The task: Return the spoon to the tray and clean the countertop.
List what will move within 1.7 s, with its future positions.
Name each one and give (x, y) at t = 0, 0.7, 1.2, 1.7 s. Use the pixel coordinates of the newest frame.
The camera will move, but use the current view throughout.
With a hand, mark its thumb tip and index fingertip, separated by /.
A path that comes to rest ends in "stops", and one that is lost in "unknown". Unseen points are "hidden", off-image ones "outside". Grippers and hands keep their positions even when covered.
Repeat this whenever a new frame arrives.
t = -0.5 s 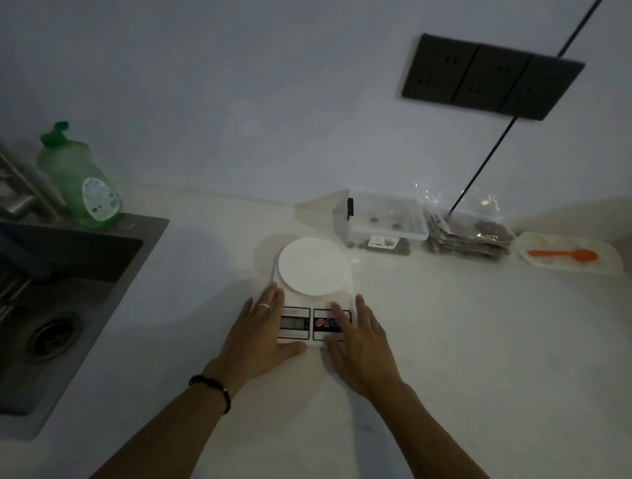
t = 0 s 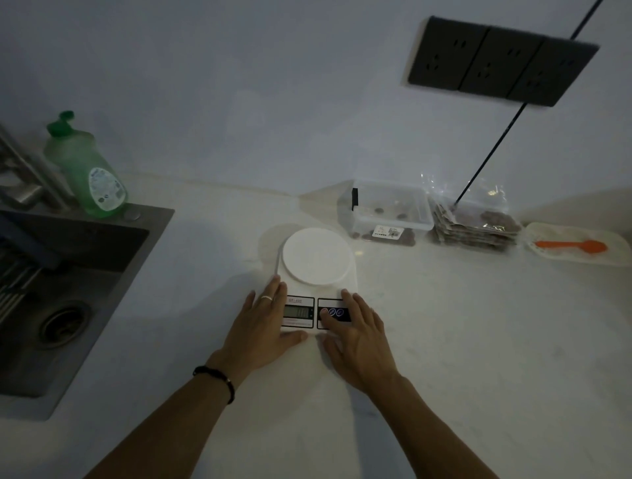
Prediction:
white digital kitchen scale: (317, 281) (304, 258) (305, 229) (308, 225)
left hand: (307, 328)/(283, 276) (295, 301)/(270, 256) (294, 265)/(275, 224) (295, 261)/(278, 222)
right hand: (325, 340)/(326, 325) (312, 307)/(340, 260) (309, 272)/(336, 235) (311, 268)/(337, 233)

